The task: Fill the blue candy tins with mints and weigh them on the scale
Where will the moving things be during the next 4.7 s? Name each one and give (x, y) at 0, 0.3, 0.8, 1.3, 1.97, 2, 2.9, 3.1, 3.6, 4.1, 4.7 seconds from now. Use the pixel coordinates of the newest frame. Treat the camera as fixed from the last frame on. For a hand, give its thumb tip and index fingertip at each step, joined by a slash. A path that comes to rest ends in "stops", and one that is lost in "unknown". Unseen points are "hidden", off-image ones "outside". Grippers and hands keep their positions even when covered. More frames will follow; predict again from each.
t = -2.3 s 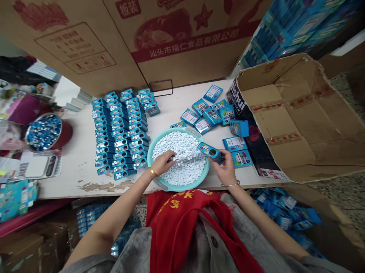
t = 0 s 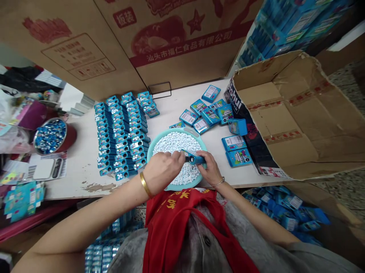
metal scoop: (186, 158) (164, 158) (184, 161) (182, 157) (182, 145) (183, 144) (153, 112) (162, 141) (178, 152) (173, 157) (183, 154)
blue candy tin: (193, 158) (201, 155) (209, 152) (194, 157) (184, 156) (184, 155) (148, 118) (153, 116) stops
blue candy tin: (210, 116) (210, 116) (210, 116) (210, 116) (210, 116) (210, 116) (210, 117) (220, 123) (217, 151) (203, 152) (190, 156)
left hand: (176, 161)/(180, 159) (159, 161)/(162, 161) (178, 166)/(180, 161) (172, 162)/(176, 159) (173, 158)/(174, 148) (175, 158)/(177, 145) (152, 118)/(150, 113) (154, 144)/(157, 140) (174, 159)/(179, 153) (169, 162)/(170, 156) (173, 159)/(180, 153)
right hand: (200, 164)/(196, 155) (205, 161)/(205, 153) (207, 160)/(213, 153) (200, 164)/(198, 155) (192, 160)/(189, 151) (190, 159)/(188, 149) (206, 120)/(212, 113) (220, 122)/(221, 117) (224, 147)/(214, 144) (202, 159)/(208, 148) (192, 161)/(190, 155)

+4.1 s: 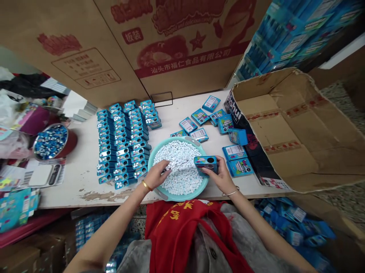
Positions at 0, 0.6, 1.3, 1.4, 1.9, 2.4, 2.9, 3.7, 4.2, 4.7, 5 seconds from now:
metal scoop: (176, 166) (186, 164) (181, 168) (184, 167) (180, 168) (186, 168) (183, 165) (183, 168) (184, 167) (183, 170) (181, 173)
blue candy tin: (206, 162) (193, 166) (205, 159) (207, 159) (195, 164) (191, 166) (204, 160) (191, 165) (192, 167) (200, 161) (203, 162)
left hand: (171, 171)/(172, 165) (176, 169)/(183, 163) (177, 173)/(180, 171) (182, 173)/(185, 170) (170, 174)/(175, 170) (177, 172)/(178, 173) (179, 170)/(182, 167) (174, 170)/(177, 169) (172, 170)/(174, 170) (181, 177)/(184, 173) (175, 178)/(177, 173)
right hand: (204, 169)/(210, 158) (195, 171)/(192, 164) (205, 167)/(211, 158) (205, 167)/(213, 159) (200, 170)/(199, 162) (197, 172)/(195, 164) (207, 168)/(209, 159) (198, 172)/(195, 163) (198, 173)/(195, 164) (202, 169)/(205, 161) (203, 169)/(206, 160)

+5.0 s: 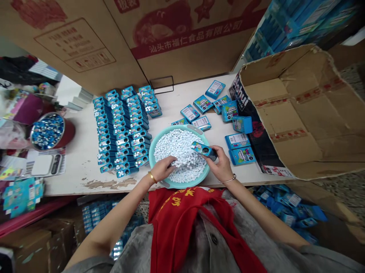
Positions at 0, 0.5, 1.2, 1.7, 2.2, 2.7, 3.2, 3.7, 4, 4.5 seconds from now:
metal scoop: (181, 162) (185, 155) (181, 130) (154, 113) (164, 150) (183, 159) (178, 155) (187, 154) (168, 145) (181, 153)
blue candy tin: (204, 150) (190, 155) (181, 135) (153, 118) (155, 119) stops
blue candy tin: (190, 113) (190, 113) (190, 113) (184, 111) (203, 119) (214, 156) (205, 152) (190, 155) (196, 152) (206, 146)
left hand: (175, 167)/(177, 162) (176, 161)/(178, 160) (175, 137)/(176, 131) (151, 118)/(149, 115) (157, 154)/(160, 152) (183, 163)/(184, 160) (173, 162)/(174, 157) (178, 159)/(179, 159) (159, 148)/(162, 148) (177, 157)/(182, 154)
right hand: (205, 157)/(208, 149) (198, 162)/(194, 154) (187, 135)/(189, 124) (179, 117)/(186, 104) (205, 117)/(207, 107) (217, 151)/(214, 147) (206, 160)/(206, 150) (198, 162)/(192, 152) (202, 159)/(198, 149) (207, 154)/(209, 144)

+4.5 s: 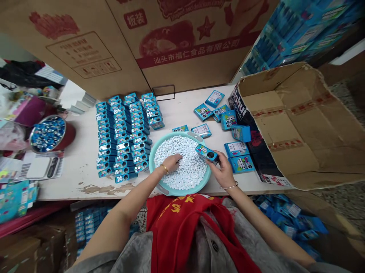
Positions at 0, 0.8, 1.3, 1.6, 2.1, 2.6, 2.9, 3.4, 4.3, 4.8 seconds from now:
metal scoop: (181, 159) (189, 159) (166, 161) (183, 164) (182, 164) (192, 160) (168, 155) (186, 163) (190, 162) (168, 127)
blue candy tin: (207, 153) (194, 160) (199, 156) (205, 153) (200, 156) (196, 159) (199, 157) (207, 152) (196, 160) (167, 126)
left hand: (178, 163)/(183, 160) (178, 163)/(181, 162) (160, 163)/(164, 163) (180, 170)/(184, 167) (177, 170)/(179, 165) (185, 164)/(186, 164) (161, 160)/(166, 158) (182, 168)/(186, 162) (179, 165)/(181, 165) (164, 136)/(163, 129)
right hand: (208, 161)/(210, 152) (200, 166)/(195, 156) (204, 164)/(201, 154) (207, 160)/(208, 151) (206, 163)/(203, 153) (201, 166)/(195, 156) (205, 164)/(201, 153) (210, 159)/(210, 151) (201, 167)/(197, 157) (181, 133)/(181, 121)

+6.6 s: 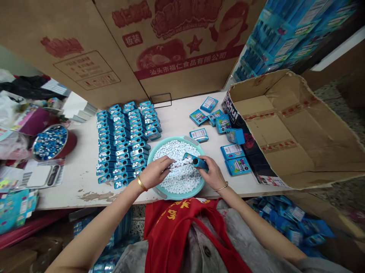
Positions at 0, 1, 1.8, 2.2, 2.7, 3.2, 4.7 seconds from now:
blue candy tin: (195, 161) (203, 157) (191, 163) (191, 163) (198, 159) (199, 160) (207, 155)
left hand: (169, 169)/(176, 164) (178, 177)/(181, 173) (172, 169)/(178, 164) (173, 166)/(176, 164) (180, 171)/(184, 167) (173, 173)/(176, 167) (179, 171)/(183, 165)
right hand: (199, 167)/(199, 159) (200, 163)/(206, 156) (197, 169)/(194, 161) (198, 169)/(195, 160) (199, 166)/(202, 158) (202, 166)/(203, 158) (204, 163)/(211, 155)

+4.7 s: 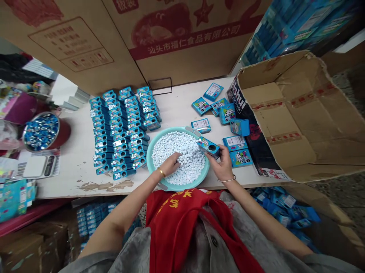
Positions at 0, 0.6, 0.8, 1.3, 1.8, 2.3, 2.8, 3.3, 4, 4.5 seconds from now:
metal scoop: (181, 157) (185, 157) (190, 157) (185, 147) (149, 122) (162, 135) (169, 173) (163, 174) (151, 164) (183, 147)
blue candy tin: (209, 147) (190, 156) (190, 157) (181, 155) (149, 130) (153, 132) stops
blue candy tin: (201, 126) (201, 126) (201, 126) (201, 126) (201, 126) (197, 126) (212, 143) (212, 153) (212, 152) hidden
left hand: (179, 163)/(184, 156) (173, 162)/(179, 159) (182, 163)/(188, 155) (178, 159)/(179, 148) (149, 131)/(146, 127) (157, 142)/(158, 139) (162, 177)/(165, 176) (162, 184)/(157, 183) (157, 169)/(155, 171) (189, 152)/(187, 157)
right hand: (207, 155)/(214, 147) (198, 162)/(196, 153) (196, 163)/(193, 154) (185, 159)/(185, 147) (195, 134)/(194, 135) (195, 133)/(193, 120) (220, 135)/(204, 136) (220, 144)/(206, 147) (212, 147)/(208, 146) unknown

